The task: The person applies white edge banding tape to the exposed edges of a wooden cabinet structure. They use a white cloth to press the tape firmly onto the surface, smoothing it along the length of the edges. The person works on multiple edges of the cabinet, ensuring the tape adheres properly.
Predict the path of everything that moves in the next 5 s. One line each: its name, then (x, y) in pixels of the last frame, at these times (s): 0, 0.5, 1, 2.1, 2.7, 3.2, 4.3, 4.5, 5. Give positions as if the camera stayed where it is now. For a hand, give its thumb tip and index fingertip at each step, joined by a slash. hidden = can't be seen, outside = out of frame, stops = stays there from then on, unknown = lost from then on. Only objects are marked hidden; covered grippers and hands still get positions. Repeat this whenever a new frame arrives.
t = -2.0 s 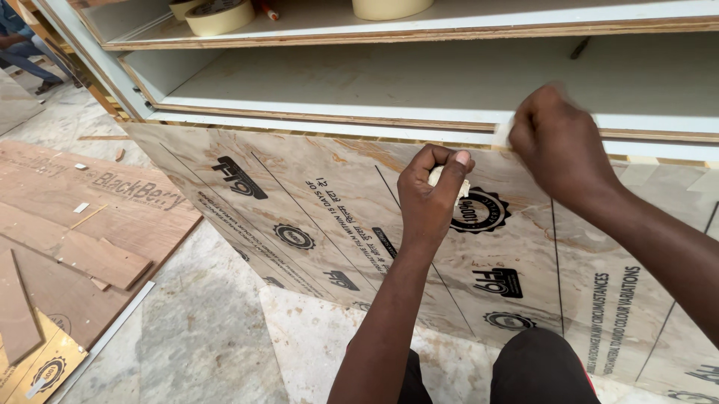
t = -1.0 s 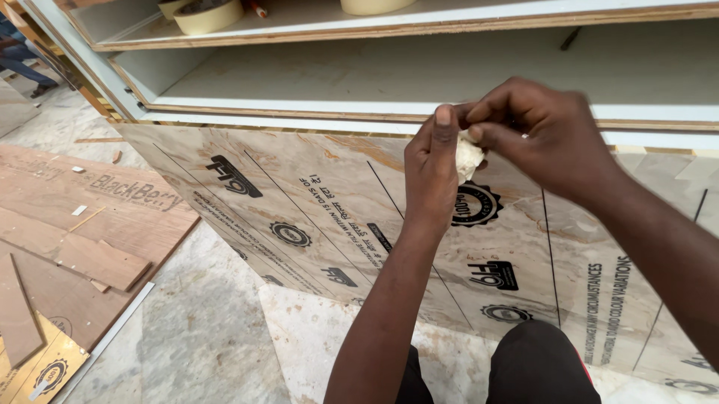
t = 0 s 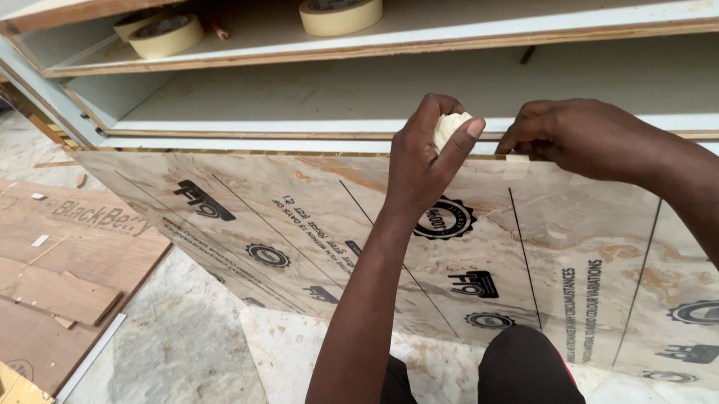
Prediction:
crumpled ball of masking tape: (452, 130) (449, 131) (449, 132) (449, 126) (456, 129) (459, 127) (543, 173) (529, 178) (497, 123)
short strip of masking tape: (517, 164) (517, 164) (517, 164) (517, 164) (517, 164) (520, 162) (561, 157) hidden hidden
left hand: (479, 122)/(462, 120) (477, 122)/(462, 126) (479, 126)/(461, 124) (477, 112)/(463, 118) (482, 115)/(470, 120) (480, 140)/(476, 105) (562, 186)/(564, 125) (540, 156)/(563, 147) (537, 108)/(534, 109)
right hand: (519, 156)/(498, 148) (517, 155)/(504, 145) (523, 161)/(501, 151) (530, 137)/(521, 129) (520, 152)/(519, 143) (537, 148)/(533, 132) (572, 163)/(574, 143) (615, 129)/(596, 118) (585, 157)/(557, 151)

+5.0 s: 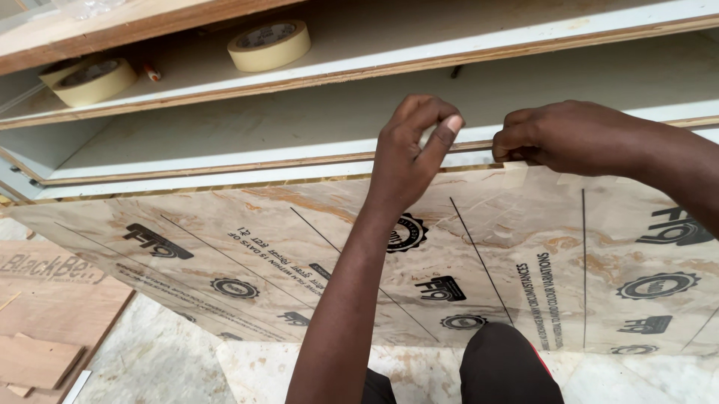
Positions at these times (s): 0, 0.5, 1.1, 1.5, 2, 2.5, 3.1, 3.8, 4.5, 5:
left hand: (460, 122)/(459, 123) (463, 125)/(465, 128) (461, 127)/(463, 130) (461, 127)/(463, 131) stops
right hand: (516, 160)/(492, 157) (517, 163)/(489, 157) (517, 165)/(488, 158) (517, 166)/(492, 157) (524, 155)/(511, 148) (507, 186)/(521, 173) (519, 179)/(527, 176) (509, 184)/(519, 190) (501, 188)/(511, 189) (529, 176)/(536, 177)

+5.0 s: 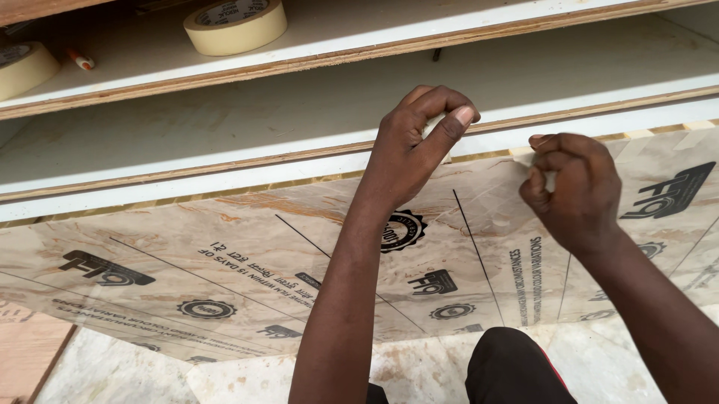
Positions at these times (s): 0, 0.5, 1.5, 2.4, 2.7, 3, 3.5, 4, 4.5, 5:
crumpled ball of masking tape: (433, 125) (430, 126) (462, 123) (456, 121) (452, 121) stops
short strip of masking tape: (521, 156) (522, 153) (488, 118) hidden hidden hidden hidden hidden hidden hidden
short strip of masking tape: hidden hidden hidden (577, 147) (577, 147) (577, 147) (577, 147) (577, 147) (579, 142) (568, 118)
left hand: (469, 115)/(470, 124) (469, 112)/(469, 124) (494, 154)/(465, 108) (505, 147)/(466, 115) (503, 144)/(465, 115) (499, 147)/(464, 115) stops
right hand: (532, 162)/(540, 163) (526, 147)/(532, 146) (515, 129)/(500, 112) (585, 150)/(589, 152) (563, 166)/(577, 165) (566, 160)/(572, 167) (561, 166)/(573, 167) (581, 151)/(594, 160) (589, 141)/(595, 140) (577, 92)/(584, 92)

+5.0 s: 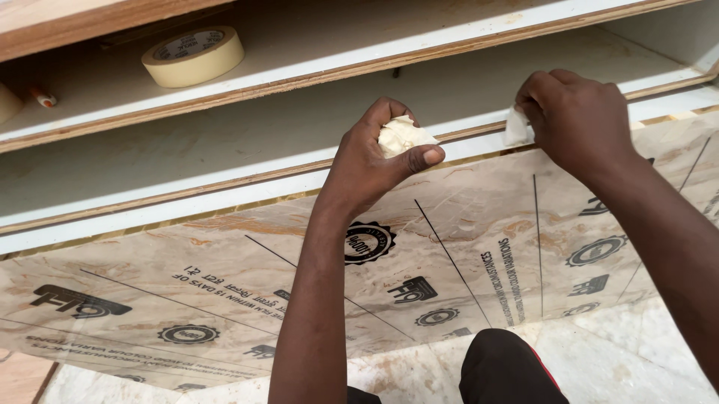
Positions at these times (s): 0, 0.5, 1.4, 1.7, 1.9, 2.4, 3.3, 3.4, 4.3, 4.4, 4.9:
crumpled ball of masking tape: (402, 138) (493, 122) (482, 112) stops
short strip of masking tape: (517, 126) (515, 98) hidden hidden hidden hidden hidden hidden hidden hidden hidden
short strip of masking tape: hidden hidden hidden hidden hidden hidden (517, 152) (518, 150) (518, 145) (519, 144) (536, 106)
left hand: (442, 155)/(415, 129) (520, 153)/(492, 106) (512, 122)/(481, 103) (512, 118)/(482, 102) (516, 118)/(482, 100) (515, 118)/(483, 104) (512, 114)/(482, 100) (511, 114)/(480, 98) (514, 113)/(487, 96) stops
right hand: (523, 101)/(529, 101) (518, 85)/(526, 74) (527, 141)/(528, 139) (526, 140)/(530, 139) (527, 140)/(535, 139) (529, 141)/(503, 146) (507, 147)/(506, 138) (511, 144)/(515, 137) (523, 138)/(524, 137) (523, 137)/(522, 135) (536, 103)/(532, 109)

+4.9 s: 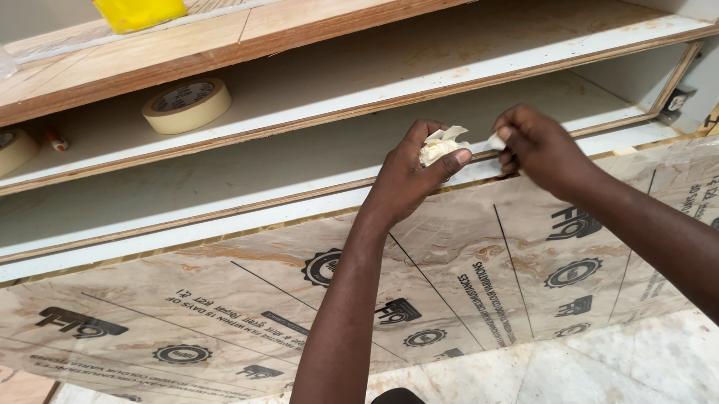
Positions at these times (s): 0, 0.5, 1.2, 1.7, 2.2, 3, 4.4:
crumpled ball of masking tape: (442, 147) (430, 150) (432, 161) (431, 160) (432, 161) (434, 156) (494, 152)
short strip of masking tape: (495, 141) (445, 138) hidden hidden hidden hidden hidden
left hand: (467, 153)/(449, 137) (462, 149)/(445, 134) (465, 153)/(453, 158) (463, 153)/(452, 157) (463, 152)/(454, 156) (465, 157)/(455, 148) (521, 150)/(504, 139)
right hand: (494, 138)/(493, 143) (447, 139)/(458, 129) (531, 167)/(511, 167) (518, 194)/(528, 181) (531, 188)/(536, 193) (522, 190)/(531, 189) (544, 159)/(554, 155)

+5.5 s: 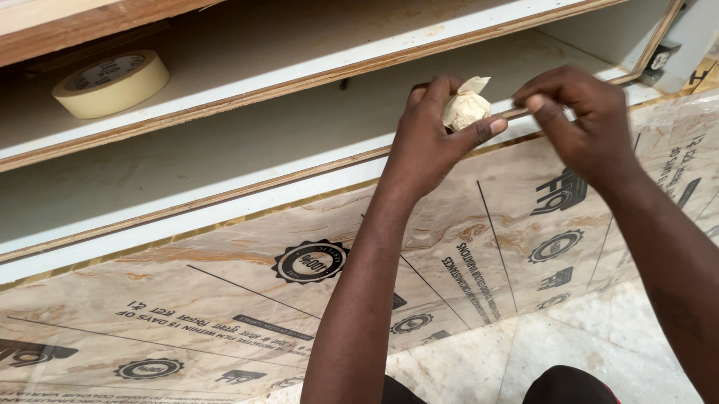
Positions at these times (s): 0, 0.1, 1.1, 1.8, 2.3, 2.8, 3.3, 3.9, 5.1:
crumpled ball of masking tape: (466, 110) (466, 109) (457, 122) (457, 117) (468, 113) (463, 114) (461, 115) (462, 111) (455, 107)
short strip of masking tape: (612, 117) (612, 117) (612, 117) (612, 117) (612, 117) (566, 133) (566, 118) (538, 92) hidden
left hand: (506, 125)/(464, 86) (507, 124)/(463, 87) (491, 100)/(470, 106) (498, 109)/(457, 92) (509, 117)/(481, 110) (497, 109)/(476, 112) (498, 109)/(477, 113) (501, 112)/(478, 108) (482, 111)/(459, 88)
right hand: (533, 99)/(528, 105) (547, 92)/(547, 97) (564, 141)/(571, 142) (568, 138)/(570, 138) (557, 149)/(561, 148) (555, 157)/(583, 138) (577, 106)/(586, 100) (556, 77)/(566, 77) (604, 144)/(621, 115)

